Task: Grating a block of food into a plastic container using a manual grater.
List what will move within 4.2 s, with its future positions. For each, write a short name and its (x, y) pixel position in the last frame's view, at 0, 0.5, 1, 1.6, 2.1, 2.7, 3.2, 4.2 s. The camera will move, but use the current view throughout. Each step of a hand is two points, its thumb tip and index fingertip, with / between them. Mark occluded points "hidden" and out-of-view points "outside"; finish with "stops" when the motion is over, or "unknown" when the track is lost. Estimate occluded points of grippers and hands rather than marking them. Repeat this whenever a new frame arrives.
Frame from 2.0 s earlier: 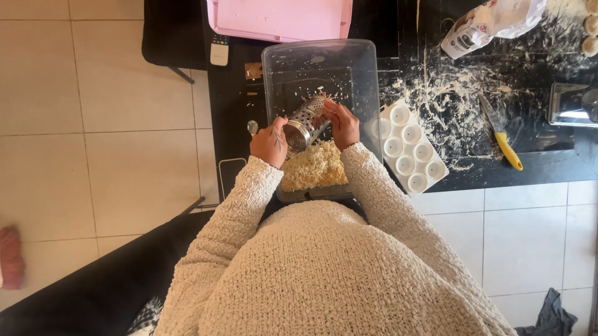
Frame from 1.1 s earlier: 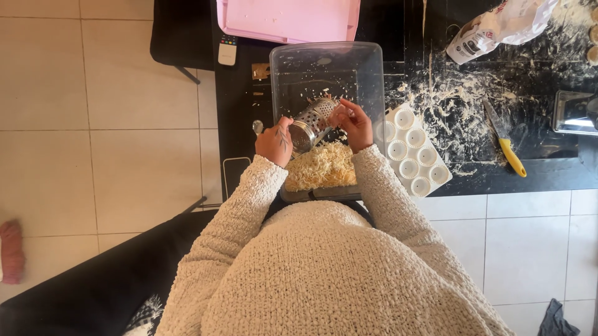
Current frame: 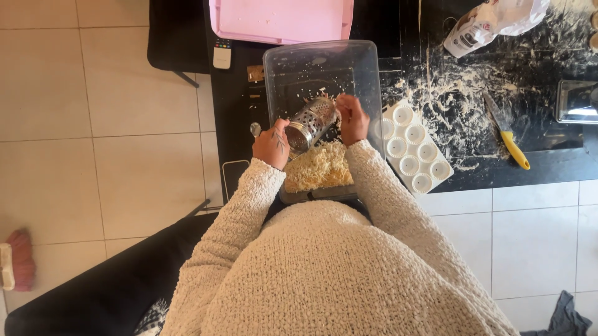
cylindrical metal grater: (310, 124) (310, 125) (307, 126) (305, 127) (310, 124) (306, 124) (306, 117) (308, 104)
pink piece of ham: (340, 105) (332, 109) (322, 109) (319, 102) (342, 82) (330, 73) stops
left hand: (283, 130)/(287, 124) (284, 129)/(287, 124) (283, 129)/(287, 124) (282, 129)/(286, 123) (283, 130)/(286, 123) (292, 108)/(289, 97) (299, 105)/(302, 84) (266, 135)/(256, 134)
right hand: (342, 102)/(341, 98) (334, 111)/(335, 95) (324, 112)/(321, 105) (324, 110)/(317, 102) (337, 82)/(351, 70) (347, 82)/(341, 65) (345, 106)/(340, 100) (338, 112)/(339, 104)

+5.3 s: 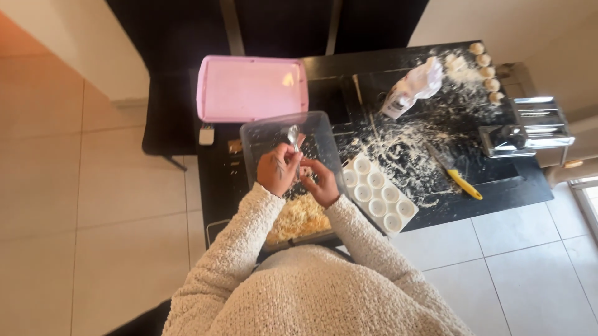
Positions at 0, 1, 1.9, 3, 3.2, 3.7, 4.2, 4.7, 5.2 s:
metal spoon: (295, 147) (310, 159) (309, 161) (327, 165) (325, 174) (321, 172) stops
left hand: (301, 153)/(294, 154) (292, 151)/(279, 138) (268, 152)/(255, 140) (238, 137)/(231, 157) (234, 139)/(229, 159) (237, 142)/(232, 162) stops
right hand: (302, 177)/(300, 164) (307, 178)/(307, 169) (318, 171)/(316, 174) (335, 179)/(331, 174) (338, 181)/(337, 182) (320, 177)/(312, 173) (325, 177)/(319, 173) (324, 178)/(319, 179) (323, 177)/(321, 178)

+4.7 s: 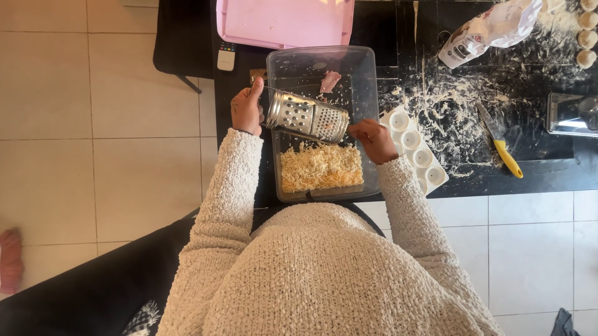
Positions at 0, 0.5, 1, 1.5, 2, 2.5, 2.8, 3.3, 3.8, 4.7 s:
cylindrical metal grater: (307, 117) (308, 117) (301, 113) (297, 110) (296, 111) (294, 111) (294, 110) (292, 107) (299, 109) (297, 109)
metal spoon: (352, 122) (354, 121) (355, 119) (335, 131) (331, 131) (324, 130) (331, 135) (336, 135) (356, 113) (352, 114)
right hand: (355, 131)/(348, 132) (355, 131)/(352, 132) (370, 127)/(364, 124) (349, 131)/(352, 138) (350, 130)/(337, 130) (343, 134)/(332, 130) (353, 140)/(341, 135) (358, 138)/(346, 135) (377, 122)/(369, 114) (372, 120)/(365, 116)

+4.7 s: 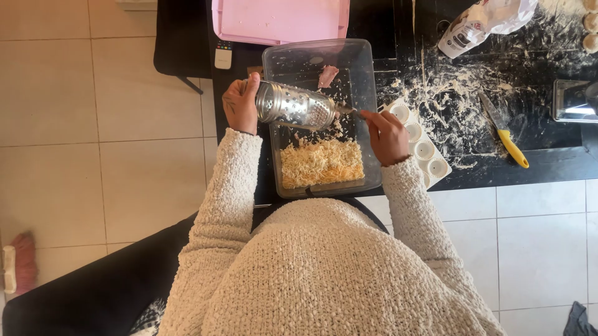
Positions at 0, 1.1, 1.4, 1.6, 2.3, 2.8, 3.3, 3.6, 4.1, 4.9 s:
cylindrical metal grater: (294, 106) (301, 97) (316, 101) (315, 100) (309, 101) (291, 108) (243, 131) (236, 136) (249, 133) (291, 128)
metal spoon: (349, 111) (351, 110) (353, 110) (351, 110) (360, 101) (348, 109) (339, 122) (335, 125) (336, 119) (350, 101)
left hand: (254, 74)/(246, 97) (292, 97)/(282, 109) (347, 145)/(328, 149) (344, 138)/(322, 149) (313, 120)/(297, 130) (279, 91)/(265, 114) (301, 102)/(290, 113) (297, 107)/(292, 111) (290, 108)/(279, 120) (274, 99)/(275, 115)
right hand: (370, 117)/(363, 113) (362, 123)/(363, 126) (361, 126)/(362, 125) (361, 125)/(361, 124) (362, 125)/(365, 113) (355, 128)/(357, 119) (346, 129)/(338, 123) (339, 132)/(332, 126) (341, 123)/(340, 118) (355, 120)/(357, 113)

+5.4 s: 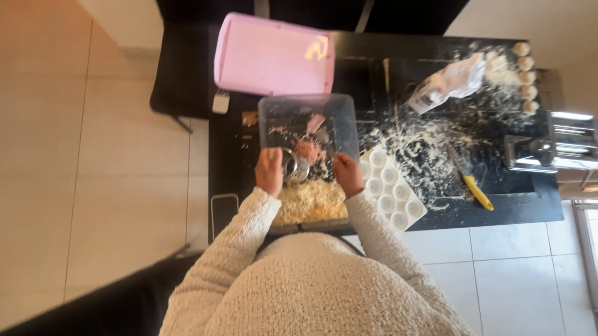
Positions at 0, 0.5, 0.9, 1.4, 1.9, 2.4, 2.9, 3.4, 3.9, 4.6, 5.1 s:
cylindrical metal grater: (292, 166) (299, 174) (298, 186) (298, 186) (298, 186) (298, 186) (298, 186) (298, 186) (298, 186) (303, 207) (297, 184)
metal spoon: (326, 144) (322, 147) (311, 146) (297, 149) (286, 144) (275, 140) (238, 135) (243, 153) (248, 147) (244, 157) (244, 157)
left hand: (278, 147)/(277, 152) (289, 149)/(272, 140) (278, 145)/(267, 140) (292, 151)/(288, 146) (299, 149)/(295, 155) (282, 144)/(283, 149) (244, 139)/(246, 141) (247, 158)/(245, 163) (259, 151)/(247, 145) (294, 189)/(297, 168) (296, 220)/(302, 193)
right hand: (335, 159)/(330, 155) (330, 155)/(331, 151) (326, 154)/(324, 150) (308, 153)/(308, 146) (304, 161)/(303, 148) (292, 174)/(306, 152) (303, 170)/(307, 156) (307, 170)/(305, 161) (309, 166)/(310, 159) (306, 178)/(309, 171) (304, 182)/(300, 174)

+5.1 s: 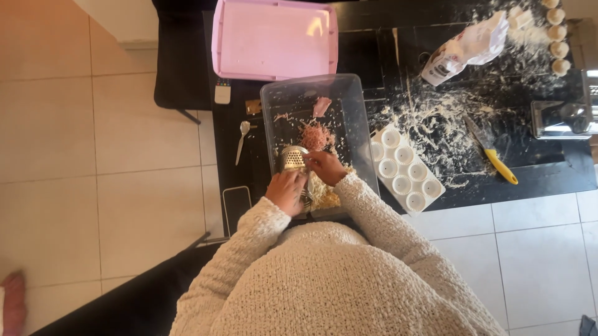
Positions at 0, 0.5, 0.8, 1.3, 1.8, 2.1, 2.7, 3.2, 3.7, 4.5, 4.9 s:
cylindrical metal grater: (294, 168) (295, 167) (299, 166) (295, 149) (289, 141) (287, 136) (286, 147) (297, 160) (301, 153) stops
pink piece of ham: (321, 106) (321, 106) (321, 106) (321, 106) (321, 106) (321, 106) (321, 106) (310, 115) (317, 121) (309, 134) (303, 137)
pile of grated ham: (315, 137) (315, 137) (315, 137) (315, 137) (310, 156) (300, 178) (305, 175) hidden hidden hidden hidden
left hand: (300, 201)/(305, 174) (292, 174)/(296, 162) (292, 174)/(303, 164) (283, 168)/(295, 144) (273, 158)/(284, 134) (269, 156)/(281, 130) (273, 158)/(281, 138) (286, 170)/(295, 155) (285, 164)/(295, 147) (291, 161)/(301, 144) (291, 163)/(300, 150)
right hand: (307, 162)/(303, 154) (328, 131)/(328, 126) (324, 113)/(331, 105) (323, 110)/(333, 108) (307, 156)/(310, 139) (300, 172)/(298, 163) (315, 149)/(315, 148) (313, 122)/(323, 110) (330, 122)/(333, 117) (322, 139)/(318, 138) (316, 147)/(313, 141)

